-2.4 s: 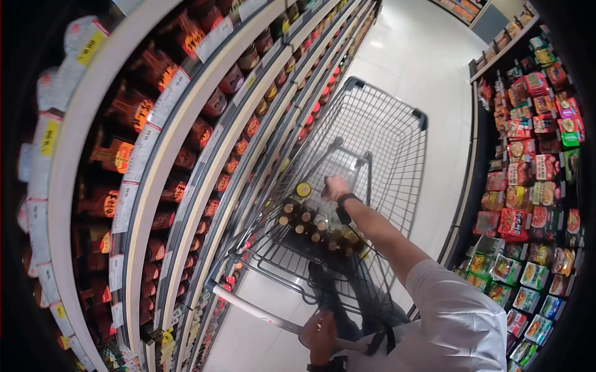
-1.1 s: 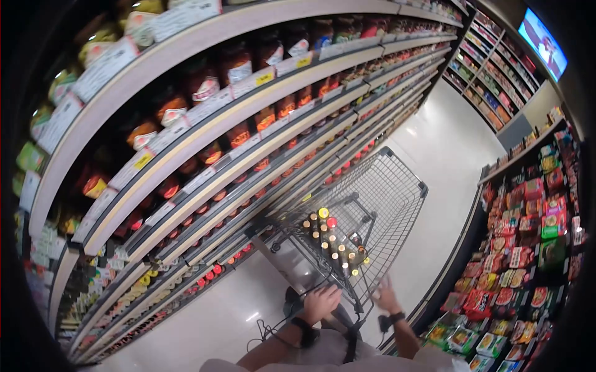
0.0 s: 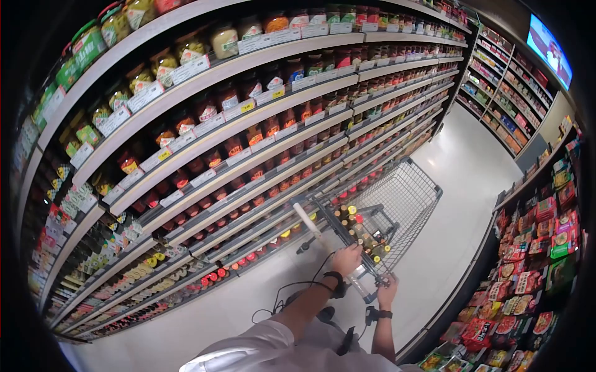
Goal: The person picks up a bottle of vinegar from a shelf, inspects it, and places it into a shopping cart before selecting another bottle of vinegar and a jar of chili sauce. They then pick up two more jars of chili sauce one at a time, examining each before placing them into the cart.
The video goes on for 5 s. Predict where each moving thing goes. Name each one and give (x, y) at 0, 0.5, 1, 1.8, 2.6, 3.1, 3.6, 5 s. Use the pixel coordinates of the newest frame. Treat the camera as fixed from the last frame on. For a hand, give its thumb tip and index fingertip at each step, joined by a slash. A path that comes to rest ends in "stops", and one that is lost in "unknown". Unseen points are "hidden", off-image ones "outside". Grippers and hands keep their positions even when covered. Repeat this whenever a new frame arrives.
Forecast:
wire shopping cart: (377, 221) (391, 210) (389, 200) (384, 201) (367, 213) stops
green-lidded chili sauce jar: (164, 136) (164, 136) hidden hidden (183, 128) (297, 212) (323, 230) (328, 231)
left hand: (358, 256)/(358, 253) (331, 201)/(333, 198) (168, 127)/(169, 109) (181, 118)/(168, 121) (193, 128)/(167, 120) (297, 202)/(285, 175) (307, 266)/(321, 191) (328, 244)/(328, 195)
right hand: (380, 285)/(382, 276) (402, 273)/(400, 262) (382, 242)/(385, 240) (361, 244)/(364, 257) (335, 268)/(337, 281) (304, 228)/(308, 188) (309, 239)/(338, 193) (325, 244)/(345, 197)

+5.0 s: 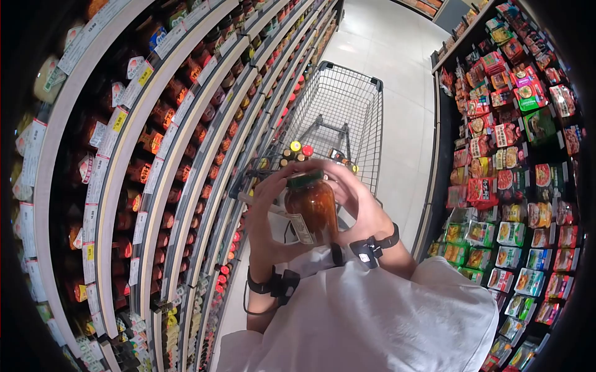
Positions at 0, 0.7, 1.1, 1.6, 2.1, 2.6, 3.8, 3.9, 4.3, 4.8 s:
green-lidded chili sauce jar: (311, 210) (303, 209) (315, 206) (323, 200) (335, 186) (317, 193) (282, 219) (283, 218) (340, 190) (366, 166)
left hand: (326, 231)/(287, 173) (322, 243)/(311, 219) (327, 238)/(302, 221) (331, 232)/(304, 221) (328, 230)/(289, 171) (320, 244)/(285, 182) (249, 239)/(274, 199) (252, 237)/(280, 200) (324, 228)/(317, 191) (353, 214)/(366, 199)
right hand: (324, 237)/(312, 160) (313, 235)/(310, 167) (314, 236)/(311, 165) (320, 237)/(312, 165) (327, 212)/(333, 171) (319, 211)/(318, 176) (303, 246)/(301, 214) (304, 245)/(301, 212) (337, 231)/(336, 192) (385, 211)/(365, 186)

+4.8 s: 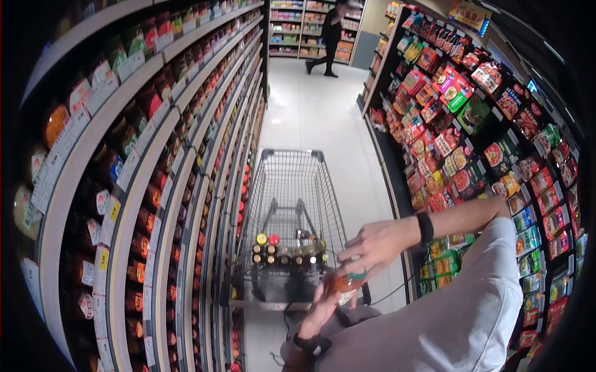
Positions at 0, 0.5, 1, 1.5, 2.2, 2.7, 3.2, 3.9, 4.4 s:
wire shopping cart: (287, 223) (291, 220) (287, 220) (284, 211) (281, 206) (282, 205) (282, 203) (284, 207) (285, 197)
green-lidded chili sauce jar: (343, 283) (320, 175) (292, 193) (282, 218) (281, 222) (281, 221) (279, 213) stops
left hand: (340, 293)/(345, 275) (285, 291)/(278, 285) (282, 294)/(276, 302) (279, 290)/(274, 294) (274, 283)/(272, 292) (274, 283)/(272, 290) (272, 275)/(271, 284) (271, 261)/(270, 266) (263, 235)/(261, 240)
right hand: (365, 281)/(342, 270) (337, 210)/(326, 196) (305, 214)/(302, 202) (290, 232)/(288, 227) (289, 239)/(289, 233) (286, 234)/(288, 231) (296, 224)/(298, 222) (340, 253)/(339, 239) (342, 228)/(335, 227)

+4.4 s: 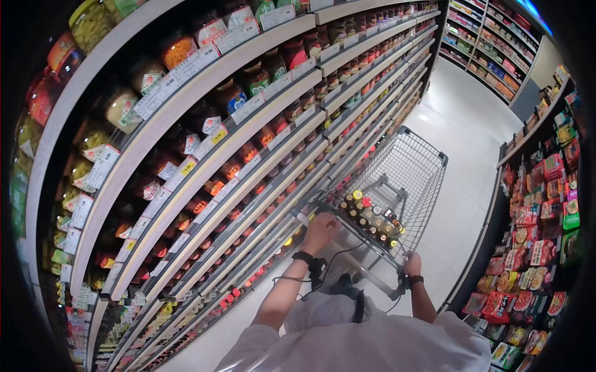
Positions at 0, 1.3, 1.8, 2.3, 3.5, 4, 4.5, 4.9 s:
wire shopping cart: (384, 200) (387, 191) (390, 190) (388, 190) (391, 190) (415, 180) stops
dark-lidded chili sauce jar: (187, 140) (187, 140) (188, 140) (186, 142) (333, 197) (410, 220) (419, 220) (418, 224)
left hand: (339, 223)/(334, 226) (174, 141)/(163, 136) (181, 133)/(163, 129) (187, 136)/(172, 140) (329, 177)/(320, 167) (422, 196)/(415, 186) (431, 242)/(418, 188) (423, 252)/(408, 192)
right hand: (407, 262)/(403, 256) (420, 239)/(418, 231) (422, 235)/(421, 226) (423, 236)/(422, 227) (416, 239)/(421, 226) (418, 240)/(433, 184) (424, 242)/(445, 189) (424, 246)/(443, 190)

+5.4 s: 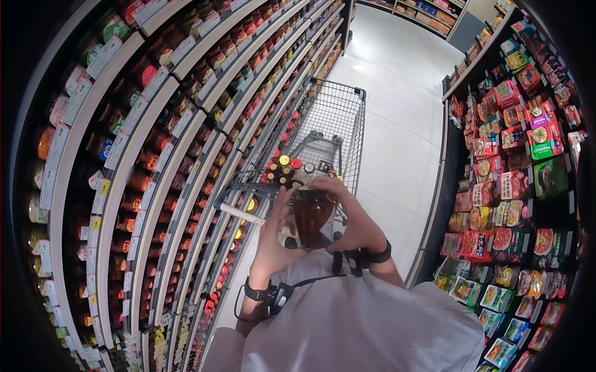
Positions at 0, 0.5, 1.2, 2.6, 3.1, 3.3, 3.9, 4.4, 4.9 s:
dark-lidded chili sauce jar: (314, 218) (317, 212) (320, 214) (324, 214) (324, 214) (326, 214) (328, 214) (330, 210) (339, 210)
left hand: (316, 245)/(284, 185) (313, 240)/(299, 192) (320, 243)/(308, 190) (324, 242)/(315, 191) unknown
right hand: (323, 247)/(315, 184) (323, 236)/(320, 173) (340, 194)/(320, 175) stops

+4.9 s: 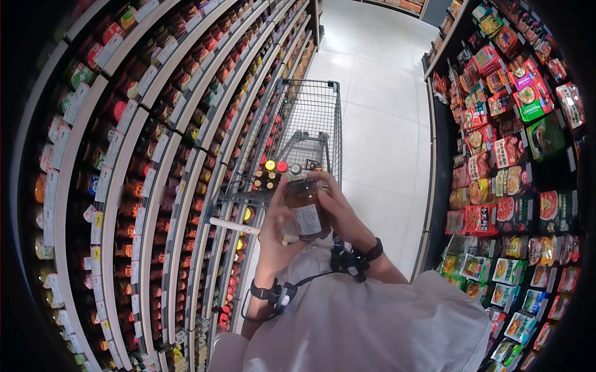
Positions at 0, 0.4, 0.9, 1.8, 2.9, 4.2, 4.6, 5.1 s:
dark-lidded chili sauce jar: (305, 209) (312, 203) (336, 229) (284, 173) (299, 153) (307, 163) (300, 160) (284, 152)
black and orange handheld device: (313, 166) (313, 166) (313, 166) (313, 166) (313, 164) (326, 178) (321, 181) (320, 188)
left hand: (315, 237)/(298, 200) (312, 224)/(306, 187) (317, 235)/(334, 222) (282, 178)/(272, 172) (303, 160)/(297, 153) (311, 171)/(309, 160) (306, 167)/(306, 163) (262, 160)/(260, 156)
right hand: (319, 193)/(309, 176) (347, 182)/(333, 168) (355, 231)/(342, 203) (282, 182)/(277, 164) (316, 167)/(319, 171) (330, 181)/(334, 184) (330, 182)/(332, 183) (333, 190)/(333, 190)

